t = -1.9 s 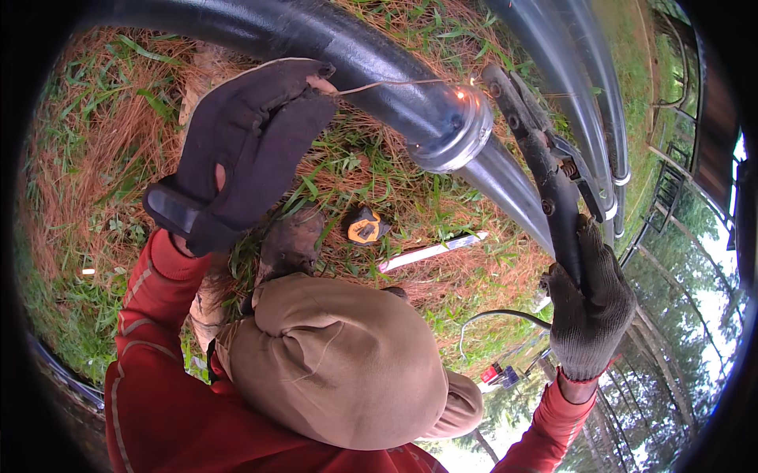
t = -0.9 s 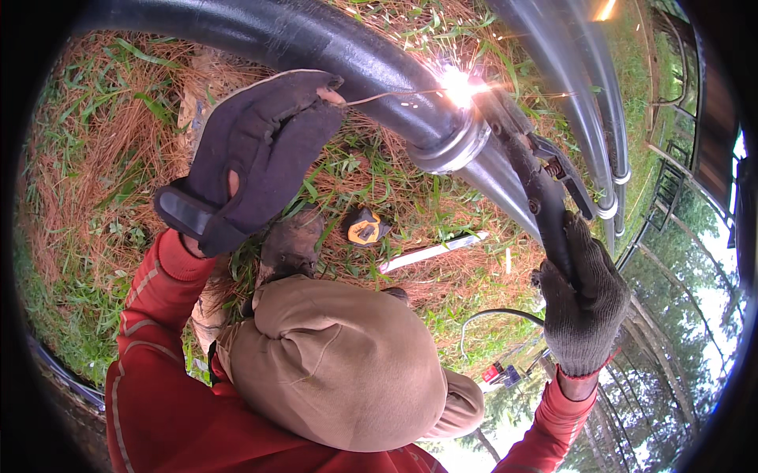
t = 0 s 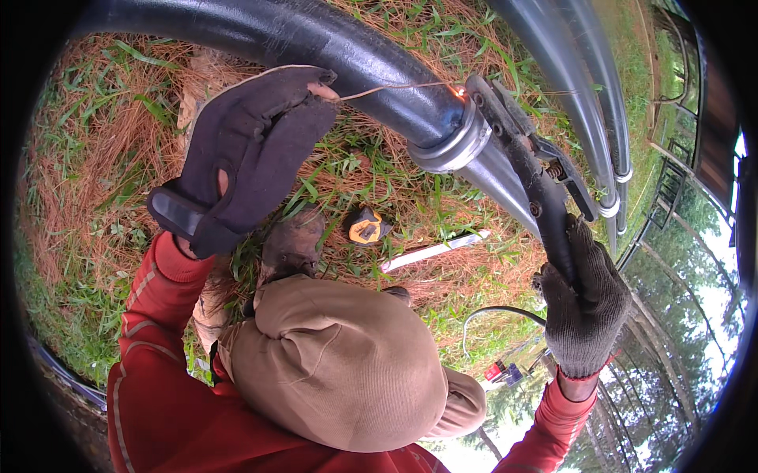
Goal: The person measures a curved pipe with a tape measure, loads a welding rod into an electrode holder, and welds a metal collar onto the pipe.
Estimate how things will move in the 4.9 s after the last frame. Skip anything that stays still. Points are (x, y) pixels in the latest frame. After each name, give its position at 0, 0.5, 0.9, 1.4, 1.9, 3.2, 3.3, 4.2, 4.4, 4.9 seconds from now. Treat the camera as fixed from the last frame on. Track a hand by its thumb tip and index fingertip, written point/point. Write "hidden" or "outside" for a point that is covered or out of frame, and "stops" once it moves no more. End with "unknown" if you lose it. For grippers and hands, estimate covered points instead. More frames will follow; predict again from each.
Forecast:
thin bent filler wire: (394, 86) (395, 91) (382, 95) (399, 91) (392, 96) (402, 92) (400, 92) (402, 93) (401, 92) (398, 87)
left hand: (313, 118)/(322, 80) (314, 124)/(327, 86) (317, 119)/(334, 89) (314, 122)/(326, 89) (326, 124)/(336, 88) (322, 119)/(331, 84) (324, 121)/(334, 87) (329, 118)/(339, 85) (331, 116)/(346, 86) (316, 121)/(328, 83)

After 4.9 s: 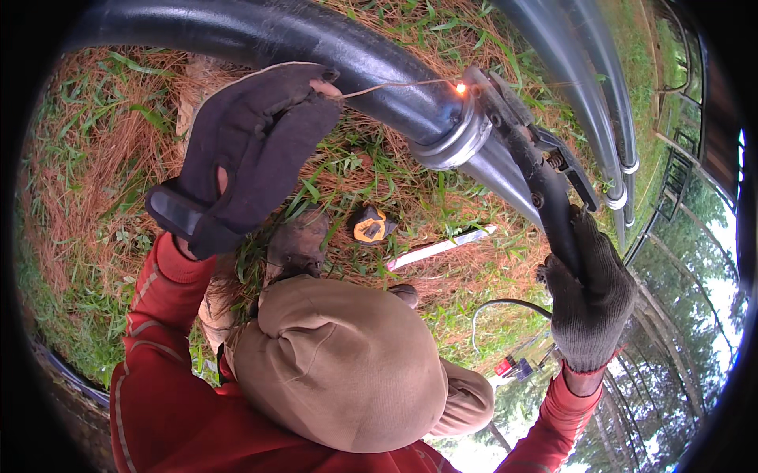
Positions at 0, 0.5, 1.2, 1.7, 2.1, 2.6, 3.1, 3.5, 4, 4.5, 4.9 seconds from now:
black electrode holder: (541, 175) (537, 176) (534, 178) (634, 255) (606, 282) (589, 277) (609, 319) (538, 332) (496, 304) (492, 273) (499, 282)
thin bent filler wire: (393, 84) (392, 81) (388, 83) (406, 116) (405, 101) (398, 92) (419, 148) (416, 214) (451, 234) (456, 224) hidden
left hand: (312, 123)/(322, 83) (309, 112)/(324, 87) (308, 121)/(320, 86) (319, 150)/(330, 98) (316, 144)/(328, 94) (310, 133)/(323, 93) (329, 172)/(341, 132) (370, 210)/(383, 177) (430, 231)/(426, 221) (441, 228)/(437, 215) (373, 254)/(372, 232)
right hand: (559, 269)/(574, 221) (551, 270)/(571, 221) (551, 272)/(570, 223) (591, 308)/(618, 286) (565, 327)/(583, 311) (555, 325)/(575, 304) (572, 334)/(585, 328) (513, 352)/(521, 355) (479, 328)/(499, 321) (475, 290)/(495, 289) (464, 245)/(469, 228)

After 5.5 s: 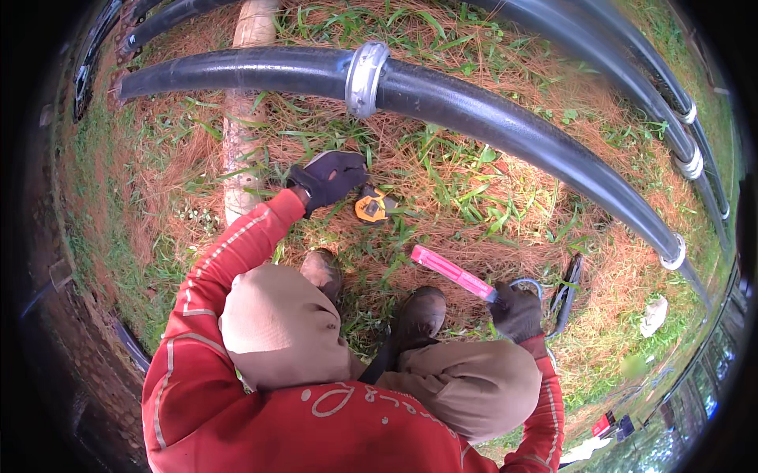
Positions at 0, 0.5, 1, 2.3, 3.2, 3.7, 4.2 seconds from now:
pink and white welding rod pack: (456, 274) (400, 281) (301, 220) (351, 239) (353, 232) (343, 224) (343, 224)
grey welding rod: hidden hidden hidden hidden hidden (436, 253) (397, 243)
left hand: (362, 176)/(359, 174) (324, 193)/(325, 156) (281, 194)/(295, 182) (323, 211)/(346, 216) (334, 208)/(350, 218) (389, 283)/(404, 244) (373, 266)/(392, 255)
right hand: (492, 304)/(497, 289) (450, 313)/(452, 290) (361, 272)/(364, 251) (449, 271)/(451, 270) (600, 309)/(598, 301) (483, 285)/(477, 264) (571, 300)/(598, 304)

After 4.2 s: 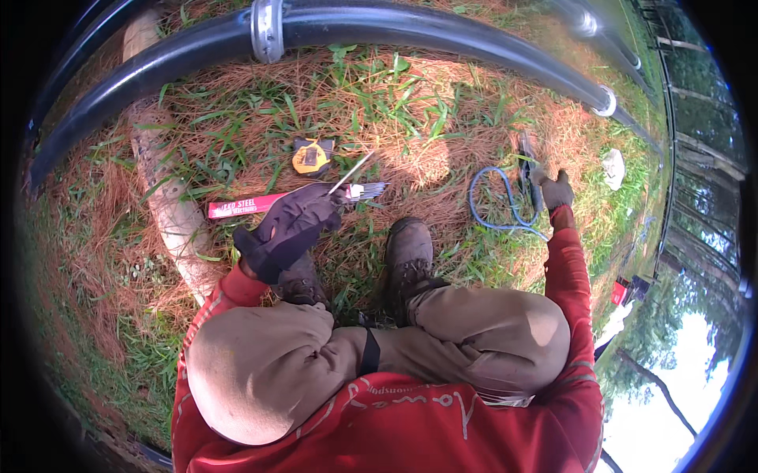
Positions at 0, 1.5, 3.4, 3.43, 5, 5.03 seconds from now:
black electrode holder: (529, 175) (521, 169) (451, 202) (452, 201) (625, 132) (632, 128)
grey welding rod: (351, 173) (318, 200) (370, 207) (371, 208) outside outside
left hand: (338, 205)/(351, 190) (279, 231)/(288, 208) (314, 222)/(318, 181) (315, 222)/(321, 182) (201, 212)/(197, 178) (200, 209)/(195, 178)
right hand: (534, 173)/(560, 168) (513, 183)/(515, 188) (484, 198)/(485, 146) (484, 196)/(486, 146) (578, 175)/(606, 124) (585, 176)/(613, 124)

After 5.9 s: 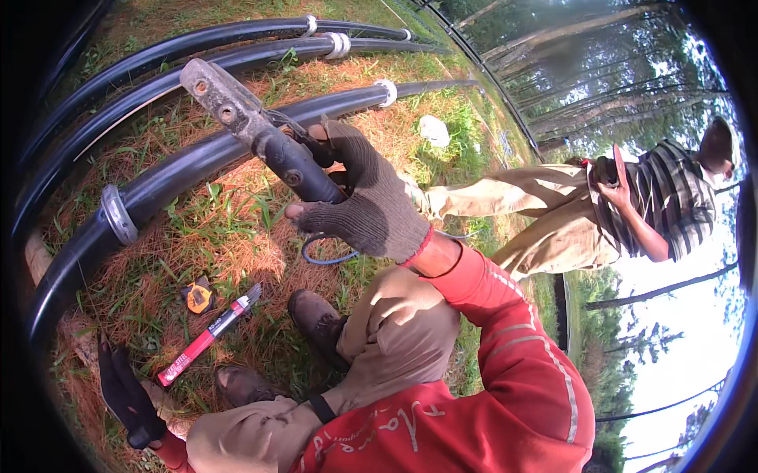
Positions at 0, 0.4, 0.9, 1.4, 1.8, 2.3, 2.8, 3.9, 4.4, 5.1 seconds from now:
black electrode holder: (263, 132) (286, 155) (282, 169) (289, 165) (284, 166) (264, 152) (273, 166) (256, 206) (224, 214) (202, 165)
grey welding rod: (122, 118) (152, 117) (162, 134) (181, 133) (172, 140) (151, 143) (157, 153) (160, 220) (145, 233) (122, 195)
left hand: (115, 355)/(105, 338) (107, 319)/(99, 301) (134, 307)/(130, 295) (147, 308)/(141, 295) (144, 310)/(140, 297) (144, 314)/(140, 304) (145, 314)/(141, 302) (122, 352)/(115, 343) (123, 351)/(121, 343) (124, 348)/(121, 339)
right hand: (292, 219)/(312, 132) (309, 226)/(331, 150) (316, 237)/(320, 160) (316, 231)/(322, 158) (313, 233)/(320, 170) (303, 229)/(307, 164) (307, 232)/(313, 168) (323, 225)/(270, 202) (302, 204)/(228, 221) (289, 202)/(217, 175)

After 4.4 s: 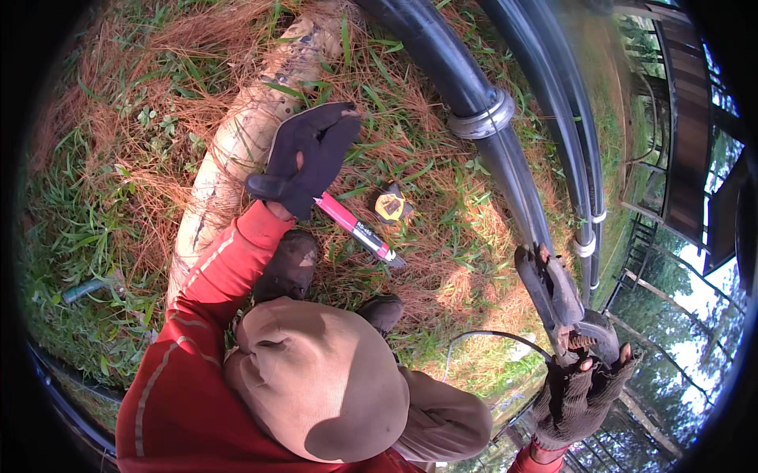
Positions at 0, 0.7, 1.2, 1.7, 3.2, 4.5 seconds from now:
black electrode holder: (560, 307) (597, 291) (602, 288) (604, 287) (527, 291) (517, 311)
grey welding rod: (514, 189) (553, 166) (552, 166) (549, 155) (476, 178) (474, 188)
right hand: (568, 361)/(590, 351) (571, 356)/(609, 333) (573, 357)/(616, 332) (574, 353)/(614, 329) (556, 352)/(570, 330) (554, 379)/(580, 357)

